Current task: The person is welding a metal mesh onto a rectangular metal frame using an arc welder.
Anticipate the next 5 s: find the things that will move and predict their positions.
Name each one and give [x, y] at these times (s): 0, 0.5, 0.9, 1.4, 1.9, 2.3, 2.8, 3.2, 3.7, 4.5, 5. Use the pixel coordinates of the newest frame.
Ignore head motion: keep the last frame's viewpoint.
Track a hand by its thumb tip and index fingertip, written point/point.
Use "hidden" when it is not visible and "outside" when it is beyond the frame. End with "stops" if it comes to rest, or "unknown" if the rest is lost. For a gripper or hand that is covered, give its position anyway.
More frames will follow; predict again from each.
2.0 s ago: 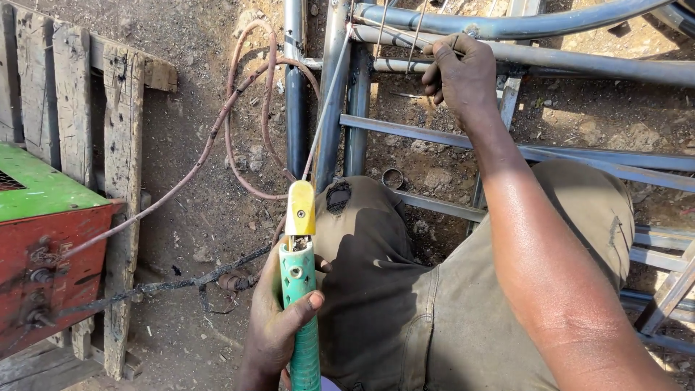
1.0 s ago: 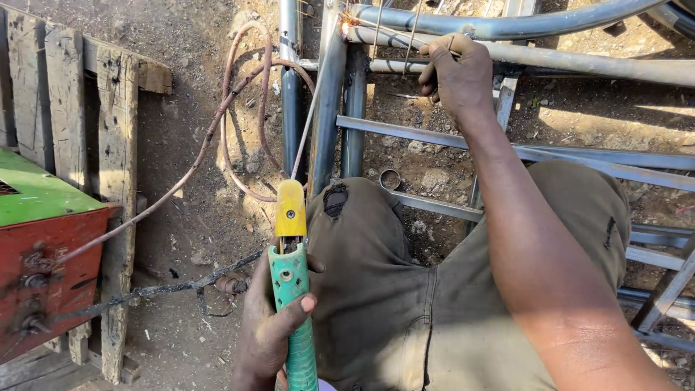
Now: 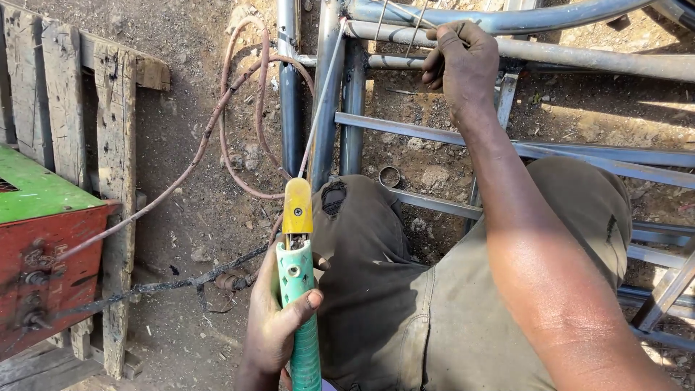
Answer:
green and yellow electrode holder: [296, 276] [299, 270] [269, 305] [276, 364] outside outside outside [313, 377] [315, 385] [327, 376] [315, 359]
small wire mesh piece: [402, 17] [399, 19] [403, 9] [423, 100] [494, 143] [497, 160] [376, 167] [360, 157] [355, 150] [361, 135] [463, 120]
left hand: [319, 290]/[306, 238] [324, 285]/[310, 241] [290, 328]/[274, 255] [284, 383]/[307, 344] outside outside outside/[330, 376] outside/[318, 342] outside/[318, 350] outside/[324, 344] outside/[321, 317]
right hand: [442, 29]/[428, 37] [437, 30]/[426, 48] [442, 28]/[428, 34] [458, 130]/[444, 136] [539, 190]/[525, 186] [557, 208]/[537, 198] [408, 180]/[398, 185] [390, 167]/[376, 173] [371, 177]/[364, 152] [377, 185]/[370, 174] [481, 188]/[481, 159]

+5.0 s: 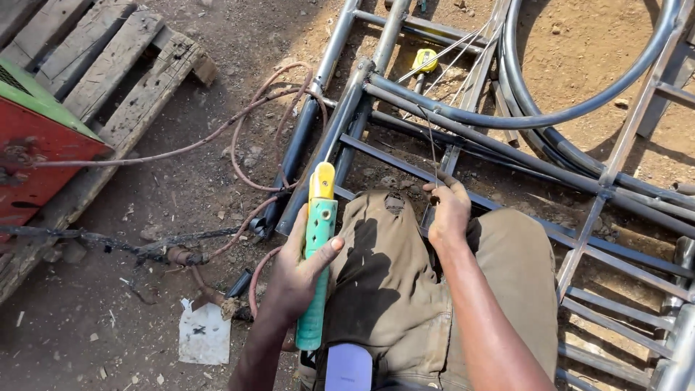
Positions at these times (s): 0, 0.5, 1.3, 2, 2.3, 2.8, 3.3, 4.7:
green and yellow electrode holder: [320, 227] [339, 190] [325, 185] [311, 192] [275, 237] [259, 289] [276, 295] [278, 292]
small wire mesh piece: [431, 143] [421, 160] [410, 158] [399, 148] [372, 149] [369, 149] [364, 137] [368, 135]
left hand: [339, 239]/[328, 208] [368, 193]/[328, 172] [341, 180]/[336, 177] [325, 190]/[323, 198] [287, 250]/[291, 250] [274, 301]/[266, 265] [290, 311]/[280, 276] [292, 308]/[282, 275]
right hand: [434, 192]/[437, 173] [434, 193]/[432, 181] [422, 199]/[421, 189] [414, 186]/[414, 174] [405, 179]/[390, 164] [400, 177]/[380, 161] [392, 149]/[381, 147] [403, 152]/[384, 146]

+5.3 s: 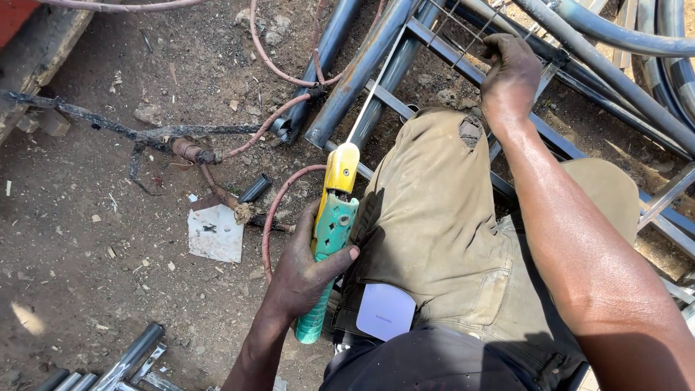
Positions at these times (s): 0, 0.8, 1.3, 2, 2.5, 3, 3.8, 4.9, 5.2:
small wire mesh piece: [463, 26] [461, 25] [460, 24] [461, 24] [470, 34] [477, 41] stops
left hand: [354, 250]/[338, 205] [354, 251]/[340, 206] [354, 247]/[340, 206] [353, 247]/[336, 203] [357, 248]/[338, 205] [367, 245]/[342, 197] [358, 244]/[348, 207] [359, 239]/[344, 201] [361, 239]/[345, 202]
right hand: [505, 58]/[482, 44] [498, 55]/[484, 38] [494, 50]/[484, 39] [495, 53]/[485, 38] [512, 54]/[515, 29] [501, 54]/[497, 63] [494, 48]/[492, 59] [495, 50]/[493, 63] [495, 54]/[494, 65]

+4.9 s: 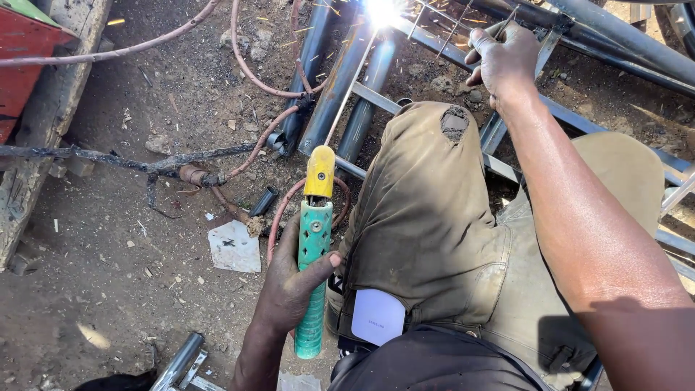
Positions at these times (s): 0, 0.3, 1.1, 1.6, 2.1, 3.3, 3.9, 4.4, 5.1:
green and yellow electrode holder: [315, 235] [315, 233] [320, 228] [319, 231] [324, 229] [323, 223] [326, 219] [326, 220] [332, 217]
small wire mesh piece: [456, 23] [453, 25] [451, 28] [445, 25] [443, 23] [444, 27] [446, 27] [443, 29] [447, 23]
left hand: [338, 254]/[326, 215] [338, 254]/[326, 216] [343, 249]/[331, 215] [344, 250]/[332, 211] [348, 250]/[335, 213] [347, 242]/[334, 207] [350, 239]/[338, 211] [351, 241]/[337, 203] [356, 235]/[345, 208]
right hand: [475, 30]/[474, 44] [476, 34]/[476, 47] [474, 38]/[473, 51] [469, 41]/[472, 55] stops

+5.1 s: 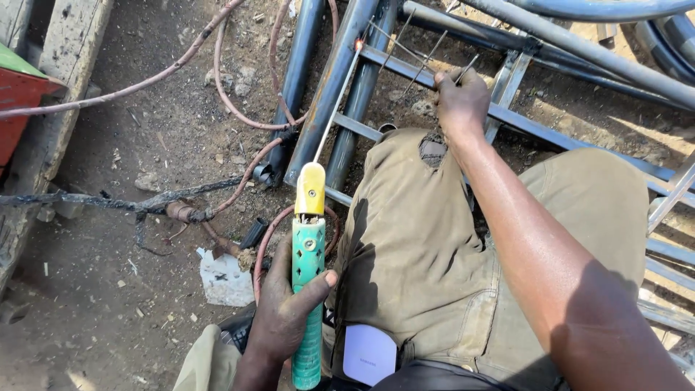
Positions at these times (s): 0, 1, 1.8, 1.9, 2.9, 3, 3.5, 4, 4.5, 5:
green and yellow electrode holder: [308, 253] [310, 252] [314, 244] [312, 242] [316, 243] [317, 242] [313, 241] [311, 259] [296, 286] [298, 359]
small wire mesh piece: [416, 54] [414, 52] [421, 46] [413, 55] [413, 53] [413, 54] [419, 51] [436, 62] [443, 66] [442, 70]
left hand: [333, 272]/[323, 243] [334, 270]/[313, 227] [342, 264]/[320, 223] [335, 262]/[322, 228] [340, 263]/[324, 222] [340, 262]/[327, 223] [339, 263]/[327, 216] [338, 284]/[313, 231] [322, 315]/[304, 267] outside/[280, 314]
right hand: [440, 74]/[441, 84] [440, 74]/[439, 85] [443, 73]/[462, 82] [439, 77]/[441, 96] [440, 73]/[438, 85] [441, 75]/[439, 88] [448, 73]/[444, 83] [471, 102]/[470, 108] stops

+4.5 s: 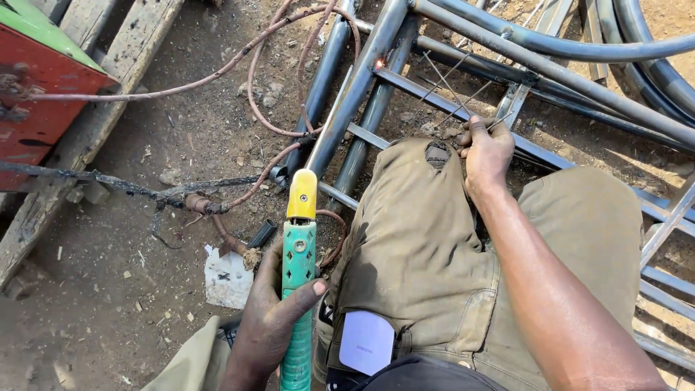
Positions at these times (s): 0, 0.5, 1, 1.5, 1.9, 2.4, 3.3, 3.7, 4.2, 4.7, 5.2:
green and yellow electrode holder: [299, 255] [293, 323] [277, 340] [280, 316] [293, 301] [298, 298] [318, 310] [323, 305] [323, 300] stops
small wire mesh piece: [448, 85] [447, 88] [391, 137] [385, 149] [384, 140] [377, 150] [374, 149] [376, 150] [376, 153] stops
left hand: [320, 281]/[308, 242] [310, 350]/[280, 284] [294, 370]/[270, 300] [298, 342]/[283, 285] [311, 326]/[289, 272] [319, 321]/[295, 269] [342, 334]/[303, 273] [346, 329]/[307, 271] [347, 325]/[309, 270] stops
right hand: [475, 117]/[476, 124] [473, 120]/[473, 126] [414, 151]/[417, 159] [411, 162]/[410, 169] [411, 163]/[411, 166] [395, 180]/[392, 173] [390, 179]/[385, 175] [393, 181]/[386, 178] [389, 178]/[384, 177] stops

